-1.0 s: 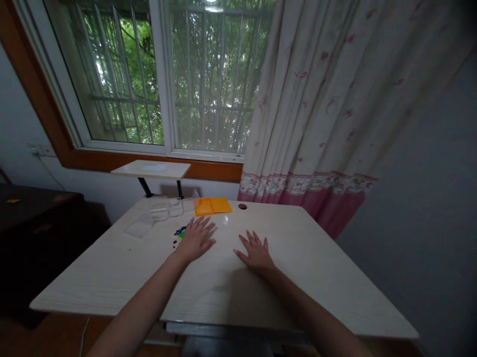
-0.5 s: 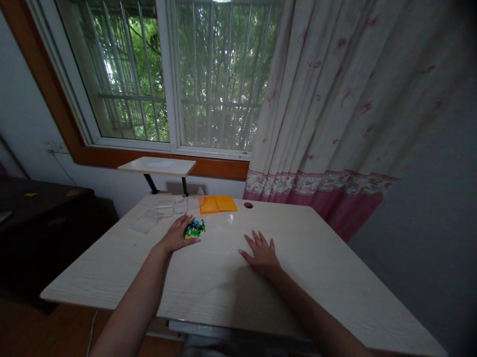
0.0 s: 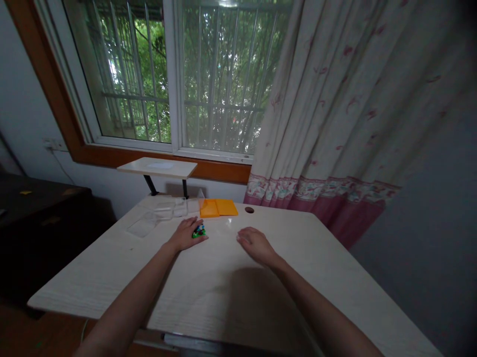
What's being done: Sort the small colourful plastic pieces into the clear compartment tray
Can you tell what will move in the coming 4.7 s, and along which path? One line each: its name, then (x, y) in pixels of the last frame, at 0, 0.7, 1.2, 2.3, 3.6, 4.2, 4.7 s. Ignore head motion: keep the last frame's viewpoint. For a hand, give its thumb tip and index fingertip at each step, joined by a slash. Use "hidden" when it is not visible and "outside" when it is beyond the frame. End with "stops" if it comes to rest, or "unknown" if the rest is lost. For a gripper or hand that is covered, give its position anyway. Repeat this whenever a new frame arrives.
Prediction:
pile of small colourful plastic pieces: (199, 231) (201, 233) (210, 244) (232, 258) (236, 254) (241, 254) (242, 254)
orange hinged plastic box: (218, 208) (219, 208) (220, 210) (259, 222) stops
left hand: (206, 238)/(202, 223) (209, 241)/(211, 228) (217, 250)/(221, 237) (237, 266)/(245, 261) (221, 244)/(217, 233) (250, 269)/(249, 247) (250, 263)/(250, 247)
right hand: (239, 237)/(237, 235) (209, 220)/(203, 216) (218, 226)/(219, 224) (274, 231)/(274, 233) stops

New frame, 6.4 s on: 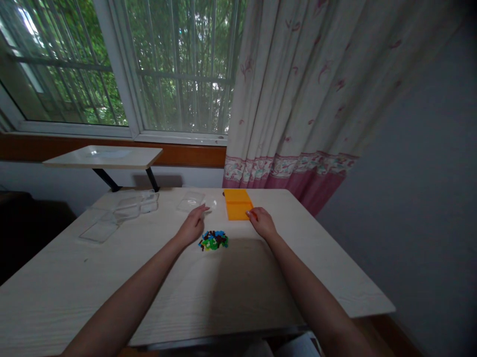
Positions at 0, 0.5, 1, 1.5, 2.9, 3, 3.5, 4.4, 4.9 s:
clear hinged plastic box: (192, 201) (194, 203) (218, 212) (216, 209) (221, 209) stops
clear hinged plastic box: (127, 208) (127, 208) (127, 208) (127, 208) (127, 208) (127, 208) (126, 207) (198, 207) (203, 209)
left hand: (199, 220)/(208, 208) (187, 218)/(190, 210) (209, 224)/(212, 220) (208, 222)/(211, 220) (166, 212)/(164, 200) (162, 212)/(160, 200) (140, 215)/(137, 206) (200, 216)/(204, 208) (208, 222)/(213, 214)
right hand: (249, 212)/(250, 214) (244, 217)/(247, 213) (234, 223)/(231, 217) (232, 224)/(228, 222) (235, 222)/(233, 217) stops

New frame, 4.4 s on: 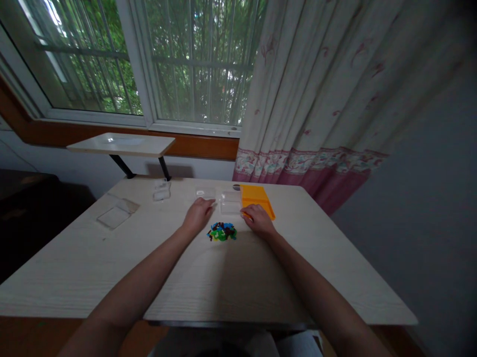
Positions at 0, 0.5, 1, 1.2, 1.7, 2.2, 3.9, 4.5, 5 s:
orange hinged plastic box: (256, 200) (256, 200) (256, 200) (256, 200) (256, 200) (256, 200) (256, 200) (262, 200) (275, 201)
clear hinged plastic box: (231, 201) (231, 201) (231, 201) (231, 201) (231, 201) (231, 201) (231, 201) (238, 203) (252, 206)
clear hinged plastic box: (209, 197) (214, 200) (232, 205) stops
clear hinged plastic box: (118, 213) (118, 213) (118, 213) (118, 213) (119, 211) (185, 203) (210, 205) stops
small clear hinged plastic box: (162, 191) (162, 191) (162, 191) (162, 191) (162, 191) (162, 191) hidden (177, 198) (192, 202)
left hand: (210, 207)/(214, 200) (217, 213)/(223, 206) (204, 206)/(209, 198) (173, 200)/(171, 199) (116, 227)/(114, 228) (189, 208)/(188, 209) unknown
right hand: (244, 215)/(242, 211) (245, 216)/(242, 213) (245, 216)/(242, 211) (245, 216)/(242, 211) (245, 216)/(242, 211) (245, 215)/(242, 211) (246, 216)/(242, 210) (252, 217)/(248, 215) (271, 219)/(264, 218)

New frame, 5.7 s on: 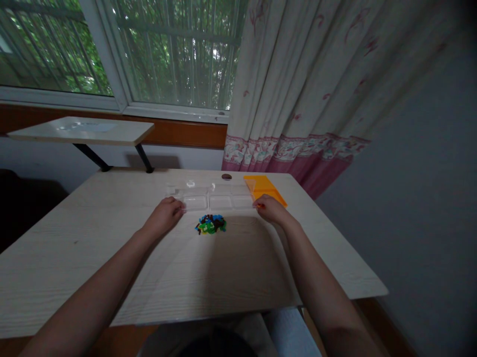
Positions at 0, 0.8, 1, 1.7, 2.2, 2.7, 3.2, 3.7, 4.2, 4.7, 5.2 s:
left hand: (184, 210)/(184, 210) (185, 213)/(188, 207) (185, 212)/(189, 208) (184, 211)/(189, 208) (204, 222)/(205, 210) (208, 231)/(211, 222) (207, 226)/(212, 221) (204, 224)/(211, 220) (203, 224)/(209, 218) (210, 226)/(213, 220) (209, 220)/(210, 220)
right hand: (260, 208)/(253, 206) (261, 209)/(256, 201) (261, 209)/(255, 205) (260, 211)/(255, 209) (228, 217)/(224, 208) (217, 228)/(212, 221) (221, 224)/(216, 223) (223, 221)/(216, 220) (213, 228)/(210, 221) (215, 217)/(217, 219) (215, 217)/(216, 219)

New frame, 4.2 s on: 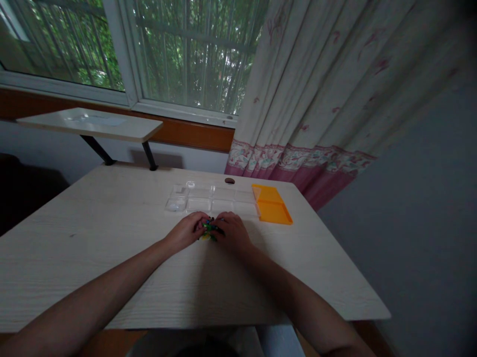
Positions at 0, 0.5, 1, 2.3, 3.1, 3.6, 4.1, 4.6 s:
left hand: (203, 228)/(210, 222) (211, 231)/(214, 225) (209, 224)/(210, 224) (192, 204)/(191, 204) (192, 205)/(193, 204) (208, 222)/(214, 218) (209, 222)/(211, 220) (193, 205)/(191, 205)
right hand: (212, 233)/(211, 225) (216, 222)/(217, 224) (216, 221)/(217, 224) (211, 228)/(210, 226) (217, 222)/(216, 222) (217, 220)/(216, 221) (216, 221)/(215, 221) (213, 232)/(210, 228)

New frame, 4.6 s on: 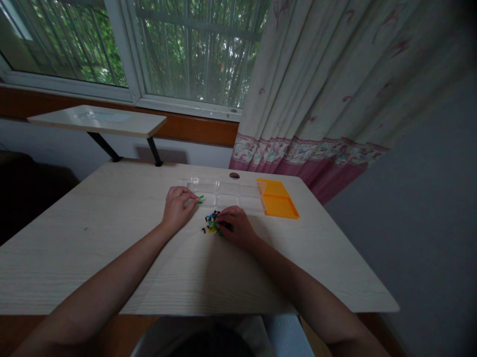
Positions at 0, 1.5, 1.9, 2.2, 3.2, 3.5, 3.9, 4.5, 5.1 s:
left hand: (199, 199)/(197, 199) (195, 196)/(194, 197) (207, 208)/(211, 202) (218, 220)/(220, 215) (199, 200)/(198, 200) stops
right hand: (219, 225)/(216, 222) (219, 216)/(222, 216) (221, 214)/(223, 215) (221, 214)/(222, 216) (226, 221)/(223, 218) (223, 221)/(222, 219) (222, 220)/(220, 218) (220, 221)/(218, 219) (218, 221)/(216, 219)

